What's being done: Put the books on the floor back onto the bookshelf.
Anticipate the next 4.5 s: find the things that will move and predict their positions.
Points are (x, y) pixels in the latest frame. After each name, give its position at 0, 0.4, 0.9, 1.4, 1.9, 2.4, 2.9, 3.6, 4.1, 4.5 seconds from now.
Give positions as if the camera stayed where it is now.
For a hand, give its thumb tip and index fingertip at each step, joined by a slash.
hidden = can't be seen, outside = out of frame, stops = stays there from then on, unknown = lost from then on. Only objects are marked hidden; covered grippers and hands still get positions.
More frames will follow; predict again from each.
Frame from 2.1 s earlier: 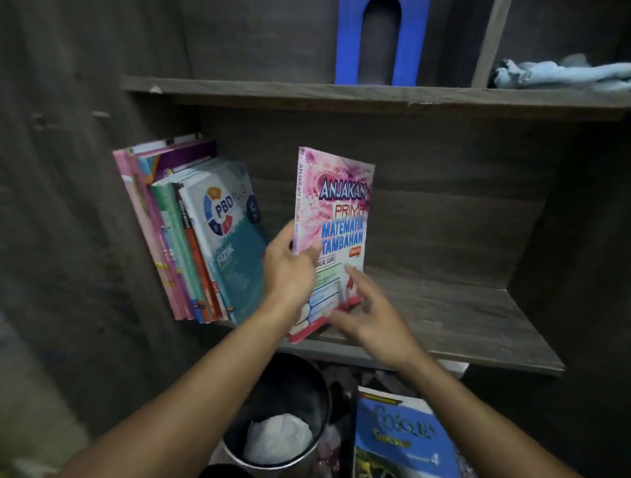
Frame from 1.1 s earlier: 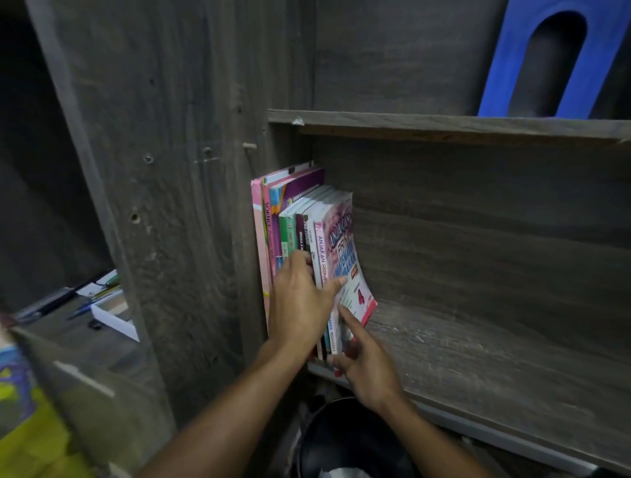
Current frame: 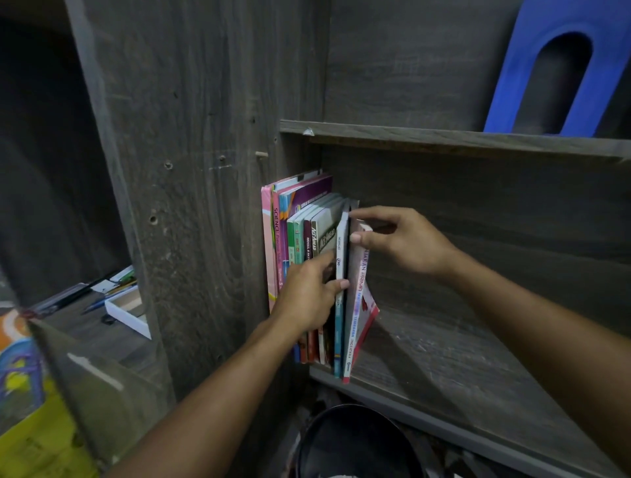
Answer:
pink Anjakan Prima Matematik Tambahan book: (360, 296) (365, 291) (359, 314) (364, 317) (380, 318) (374, 315) (363, 317) (349, 312) (264, 383) (249, 393)
white and teal PBD Plus Fizik book: (341, 291) (339, 287) (275, 346) (274, 349) (319, 278) (323, 278) (317, 253) (310, 248) stops
maroon-orange book and Ekonomi Malaysia book pair: (314, 246) (314, 246) (332, 306) (341, 300) (360, 292) (356, 288) (342, 299) (318, 231) (318, 231) (329, 292)
left hand: (344, 278)/(346, 249) (340, 277)/(332, 258) (252, 368)/(262, 338) (264, 351)/(263, 311) (318, 275)/(308, 250) (316, 275)/(299, 281) (330, 274)/(324, 276) (336, 305)/(337, 298) (247, 365)/(259, 337) (225, 360)/(245, 323)
right hand: (352, 235)/(346, 211) (368, 230)/(350, 197) (333, 231)/(304, 210) (341, 228)/(342, 218) (377, 233)/(383, 224) (365, 234)/(370, 228) (344, 217)/(344, 229) (363, 204)/(347, 201) (326, 222)/(315, 213) (306, 234)/(312, 213)

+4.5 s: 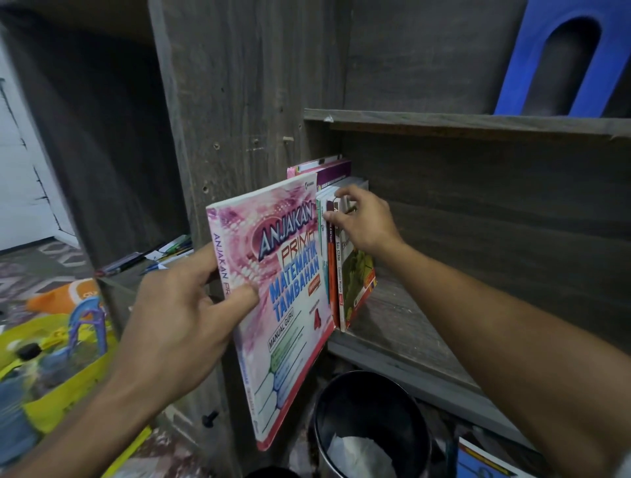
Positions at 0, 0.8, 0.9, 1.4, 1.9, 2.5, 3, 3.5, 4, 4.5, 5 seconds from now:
pink Anjakan Prima Matematik Tambahan book: (281, 301) (347, 254) (349, 251) (342, 248) (331, 260) stops
maroon-orange book and Ekonomi Malaysia book pair: (345, 261) (378, 264) (377, 267) (369, 266) (350, 260) stops
Fokus Sukses Biologi book: (488, 463) (488, 463) (488, 463) (488, 463) (488, 463) (488, 463) (488, 463) (488, 463) (488, 463) (488, 463) outside
left hand: (263, 283)/(278, 257) (347, 243)/(339, 239) (354, 249)/(338, 247) (336, 260)/(327, 266) (326, 268)/(316, 264) (331, 282)/(316, 274) (327, 284)/(320, 273) (330, 303)/(335, 274) (421, 375)/(417, 315) outside/(507, 424) outside
right hand: (326, 209)/(331, 191) (390, 216)/(386, 197) (386, 215)/(384, 197) (374, 211)/(376, 193) (349, 293)/(356, 262) (337, 313)/(350, 283) (336, 299)/(350, 270) (352, 303)/(365, 254) (459, 394)/(476, 322) outside/(605, 471) outside

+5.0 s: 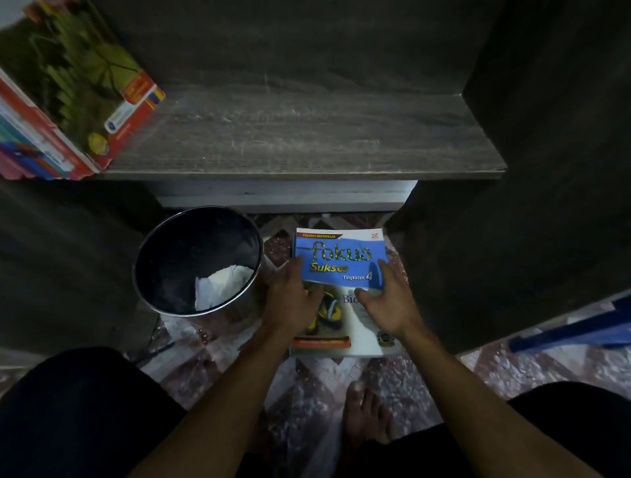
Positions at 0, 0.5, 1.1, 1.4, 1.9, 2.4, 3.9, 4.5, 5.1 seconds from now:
Fokus Sukses Biologi book: (340, 292) (341, 280) (334, 281) (336, 282) (337, 283) (348, 320) (327, 114) (317, 131) (312, 134)
Fokus Sukses Fizik book: hidden hidden hidden hidden hidden hidden (335, 224) (320, 231) (319, 231)
Fokus Sukses Kimia book: hidden hidden hidden hidden hidden hidden (335, 230) (319, 237) (319, 238)
left hand: (319, 289)/(301, 256) (321, 295)/(309, 278) (316, 293)/(312, 285) (320, 292)/(315, 287) (319, 289)/(318, 287) (315, 284)/(316, 278) (307, 136)/(303, 124) (292, 136)/(284, 137) (271, 137)/(264, 146)
right hand: (356, 290)/(377, 258) (359, 297)/(376, 277) (367, 291)/(381, 263) (366, 291)/(377, 262) (369, 287)/(372, 265) (387, 286)/(388, 256) (378, 136)/(372, 119) (362, 141)/(359, 117) (388, 154)/(380, 130)

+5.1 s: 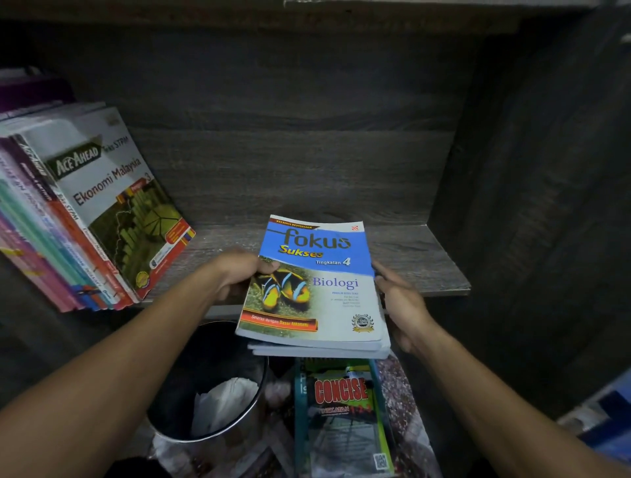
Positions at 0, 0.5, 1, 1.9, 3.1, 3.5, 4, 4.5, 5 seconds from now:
Fokus Sukses Biologi book: (314, 280) (303, 289) (151, 263) (58, 210) outside stops
Fokus Sukses Fizik book: (320, 348) (368, 291) (329, 295) (316, 291) (316, 291) (318, 290) (292, 296) (272, 284) (150, 183)
Fokus Sukses Kimia book: (320, 355) (323, 356) (326, 357) (324, 353) (324, 354) (321, 356) (367, 297) (354, 296) (321, 293)
left hand: (281, 272)/(274, 276) (274, 277)/(273, 278) (207, 233)/(207, 201) (140, 249)/(113, 236) (188, 269)/(185, 289) (291, 297)/(278, 313) (248, 295)/(257, 302) (254, 275)/(266, 268) (159, 210)/(144, 190)
right hand: (373, 281)/(364, 265) (361, 292)/(367, 265) (359, 296)/(366, 269) (362, 294)/(365, 268) (360, 297)/(364, 271) (366, 302)/(367, 276) (369, 310)/(363, 288) (365, 311)/(366, 288) (364, 309)/(365, 289)

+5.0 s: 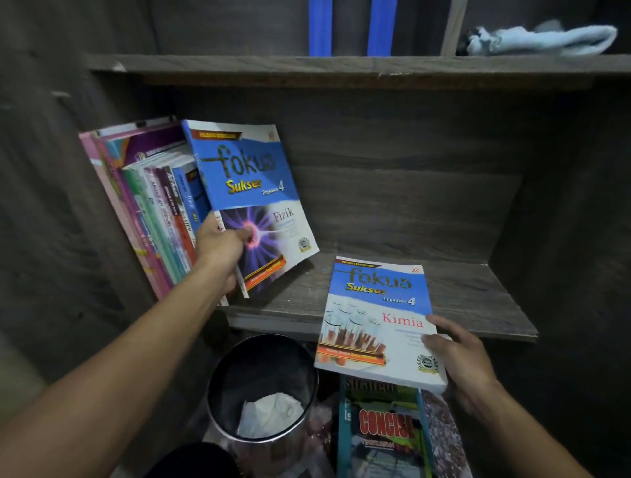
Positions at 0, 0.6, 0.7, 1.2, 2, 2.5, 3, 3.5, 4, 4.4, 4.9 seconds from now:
Fokus Sukses Fizik book: (251, 207) (238, 223) (239, 223) (233, 224) stops
Fokus Sukses Kimia book: (379, 319) (381, 321) (381, 321) (381, 321) (380, 317) (382, 316) (373, 256) (365, 228) (334, 233) (249, 219) (235, 221)
left hand: (251, 229)/(242, 212) (242, 253)/(234, 243) (243, 266)/(232, 259) (235, 269)/(217, 281) (346, 317)/(336, 327) (350, 298)/(353, 302) (357, 248)/(358, 230) (356, 245)/(349, 231) (323, 213)/(319, 192) (246, 205)/(239, 193) (211, 204)/(200, 193)
right hand: (421, 340)/(422, 320) (419, 341)/(422, 321) (420, 342)/(423, 321) (419, 342)/(422, 321) (421, 342)/(425, 325) (427, 342)/(428, 318) (409, 297)/(408, 272) (330, 308)/(352, 264) (310, 301)/(331, 256) (236, 287)/(260, 231) (219, 282)/(238, 229)

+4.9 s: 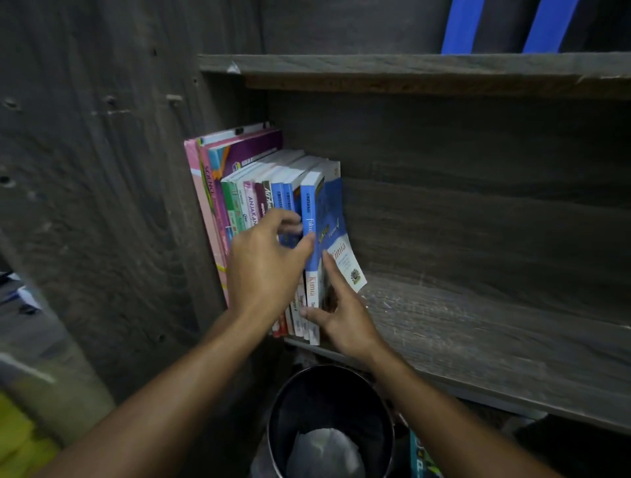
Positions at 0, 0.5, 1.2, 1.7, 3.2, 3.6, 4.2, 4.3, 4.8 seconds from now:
left hand: (310, 228)/(299, 213) (301, 291)/(291, 301) (269, 277)/(253, 281) (262, 223)/(242, 225) (269, 314)/(257, 314) (263, 316)/(251, 312) (289, 321)/(286, 288) (299, 327)/(295, 285) (399, 398)/(391, 326)
right hand: (299, 311)/(324, 252) (302, 328)/(331, 261) (278, 249)/(299, 219) (280, 210)/(312, 170) (275, 307)/(310, 275) (276, 306)/(312, 273) (316, 316)/(326, 271) (327, 325)/(339, 269) (432, 421)/(447, 332)

